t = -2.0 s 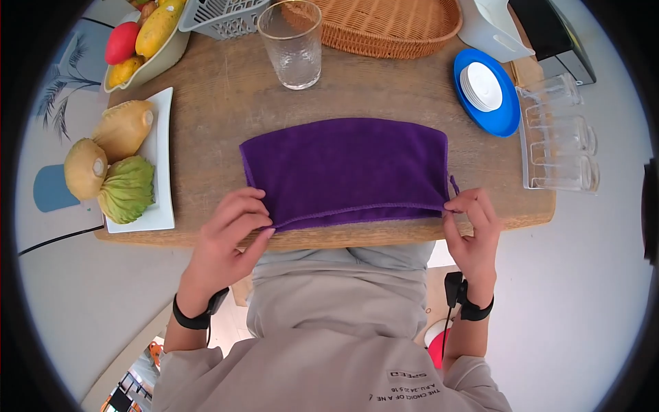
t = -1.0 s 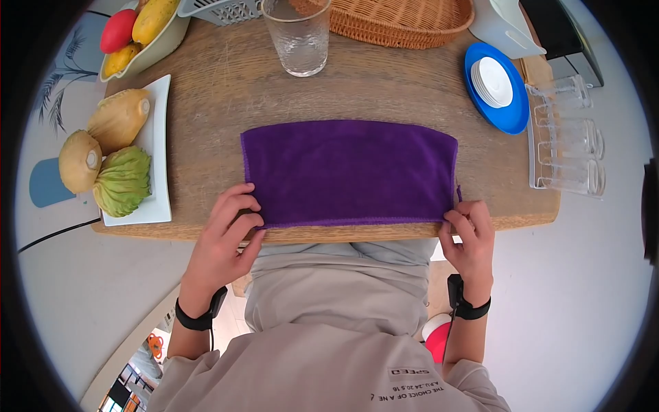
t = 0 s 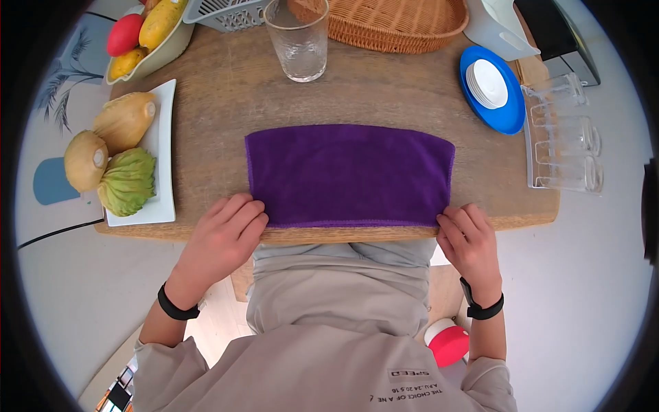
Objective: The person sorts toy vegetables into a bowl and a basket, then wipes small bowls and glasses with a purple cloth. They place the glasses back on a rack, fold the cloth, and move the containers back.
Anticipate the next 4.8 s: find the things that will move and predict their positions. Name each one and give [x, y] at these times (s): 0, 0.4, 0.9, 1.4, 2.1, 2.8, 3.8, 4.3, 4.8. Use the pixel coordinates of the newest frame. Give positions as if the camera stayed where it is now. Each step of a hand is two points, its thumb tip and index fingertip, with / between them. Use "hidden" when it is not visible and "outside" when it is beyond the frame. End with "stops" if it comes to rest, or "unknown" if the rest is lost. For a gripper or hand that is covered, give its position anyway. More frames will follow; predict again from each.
purple cloth: [350, 176] [351, 185] [354, 174] [360, 177] [353, 162] [356, 145] [355, 142] stops
left hand: [255, 233]/[261, 219] [241, 227]/[245, 215] [234, 183]/[240, 170] [216, 177]/[219, 140] [246, 202]/[245, 191] [251, 129]/[251, 122] [297, 170]/[304, 107] [261, 165]/[271, 150] [257, 150]/[268, 140]
right hand: [447, 231]/[445, 218] [458, 230]/[457, 221] [477, 205]/[472, 194] [515, 197]/[510, 184] [463, 213]/[464, 202] [454, 137]/[457, 131] [417, 174]/[415, 127] [447, 181]/[440, 161] [448, 171]/[440, 153]

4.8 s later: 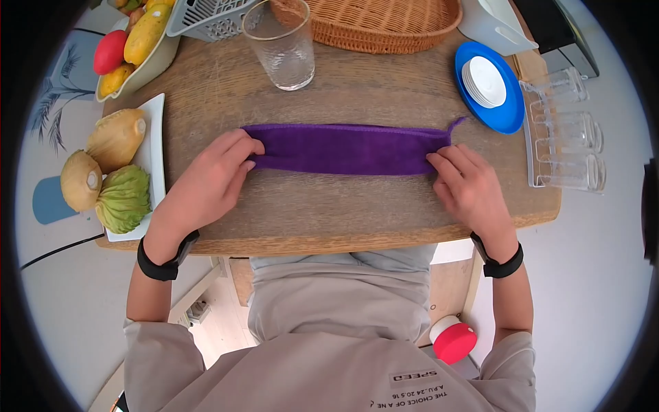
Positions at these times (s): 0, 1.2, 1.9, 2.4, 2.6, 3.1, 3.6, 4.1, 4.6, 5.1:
purple cloth: [346, 149] [342, 137] [347, 127] [346, 129] [346, 129] [341, 129] [346, 129] [353, 133] [351, 149] [350, 226]
left hand: [246, 165]/[256, 154] [243, 141]/[250, 134] [323, 152]/[338, 110] [342, 167]/[347, 108] [327, 167]/[330, 105] [294, 166]/[290, 106] [296, 164]/[292, 106] [328, 155]/[341, 113] [321, 168]/[322, 142] [310, 246]/[315, 219]
right hand: [444, 177]/[435, 159] [428, 147]/[430, 139] [422, 131]/[432, 125] [342, 181]/[352, 111] [358, 179]/[368, 111] [399, 167]/[401, 113] [404, 164]/[407, 113] [382, 154]/[380, 107] [378, 169]/[381, 145] [382, 248]/[362, 219]

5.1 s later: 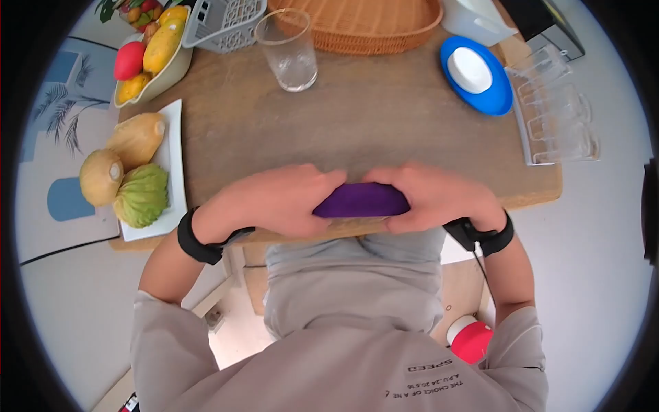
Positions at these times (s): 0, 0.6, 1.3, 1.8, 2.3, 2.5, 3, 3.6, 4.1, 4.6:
purple cloth: [359, 200] [354, 192] [352, 158] [352, 155] [353, 155] [354, 154] [353, 156] [359, 160] stops
left hand: [323, 221]/[327, 197] [307, 205]/[313, 185] [278, 189]/[289, 155] [276, 189]/[275, 168] [265, 177]/[269, 164] [263, 178]/[270, 167] [264, 178]/[272, 168] [275, 187]/[281, 180] [272, 193]/[281, 184] [268, 180]/[267, 159]
right hand: [391, 218]/[370, 194] [393, 207]/[384, 177] [424, 161]/[425, 141] [437, 159]/[430, 129] [441, 164]/[430, 138] [440, 163]/[430, 136] [447, 162]/[428, 143] [449, 165]/[437, 152] [450, 165]/[439, 152] [445, 165]/[442, 156]

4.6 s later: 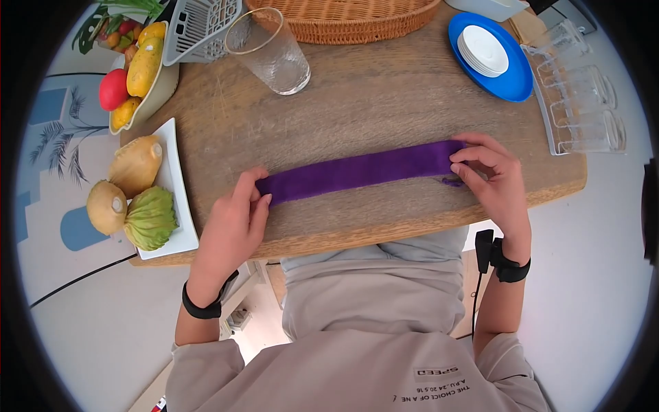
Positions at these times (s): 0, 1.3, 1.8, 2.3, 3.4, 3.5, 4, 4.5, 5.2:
purple cloth: [360, 169] [391, 136] [396, 129] [366, 100] [324, 128] [328, 134] [330, 140] [319, 142] [335, 141]
left hand: [267, 199]/[263, 177] [362, 150]/[366, 118] [390, 148]/[397, 134] [369, 139]/[367, 149] [332, 103]/[351, 113] [330, 102]/[351, 114] [333, 107]/[355, 126] [308, 100]/[355, 119] [353, 127]/[359, 109]
right hand: [460, 166]/[456, 157] [490, 113]/[506, 77] [497, 105]/[516, 59] outside [333, 207]/[288, 185] [336, 228]/[299, 208] [328, 240]/[298, 221] [322, 241]/[299, 217] [343, 211]/[346, 171]

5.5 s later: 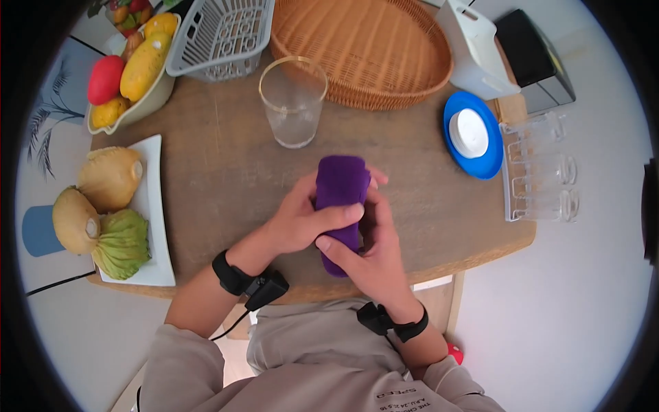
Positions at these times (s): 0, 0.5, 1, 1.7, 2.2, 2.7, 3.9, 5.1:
purple cloth: [341, 211] [382, 182] [386, 74] [380, 114] [350, 124] [342, 133] [334, 145] [337, 141]
gold-rimmed drinking glass: [293, 102] [293, 102] [302, 117] [320, 153] [318, 151] [315, 152] [317, 153] [321, 160]
left hand: [359, 212]/[372, 183] [262, 174]/[250, 124] [314, 149]/[290, 97] [332, 180]/[333, 123] [319, 163]/[333, 121] [318, 163]/[333, 122] [317, 162]/[332, 124] [315, 159]/[331, 128]
right hand: [321, 242]/[352, 186] [396, 227]/[418, 149] [434, 117]/[433, 20] [411, 152]/[399, 40] [368, 161]/[332, 60] [364, 164]/[340, 103] [352, 158]/[335, 130] [361, 163]/[344, 123]

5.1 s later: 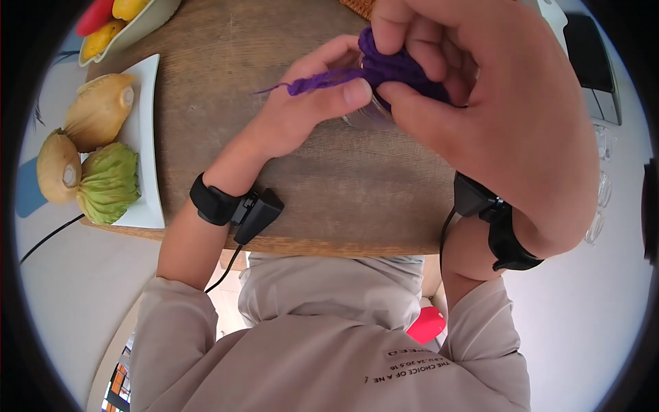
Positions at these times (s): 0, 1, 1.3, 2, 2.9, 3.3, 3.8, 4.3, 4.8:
purple cloth: [399, 72] [415, 63] [419, 63] [437, 60] [423, 77] [420, 74] [612, 74] [465, 8] [447, 112]
gold-rimmed drinking glass: [366, 93] [371, 92] [367, 97] [364, 97] [370, 97] [371, 98] [358, 38] [322, 16] [350, 41]
left hand: [363, 89]/[386, 55] [371, 94]/[388, 54] [389, 152]/[387, 67] [390, 146]/[399, 58] [394, 148]/[403, 59] [397, 146]/[401, 55] [385, 88]/[353, 12] [362, 60]/[328, 3] [375, 92]/[351, 18]
right hand: [426, 111]/[417, 51] [427, 134]/[421, 56] [431, 146]/[431, 61] [478, 112]/[494, 16] [440, 123]/[424, 43] [435, 112]/[429, 55] unknown

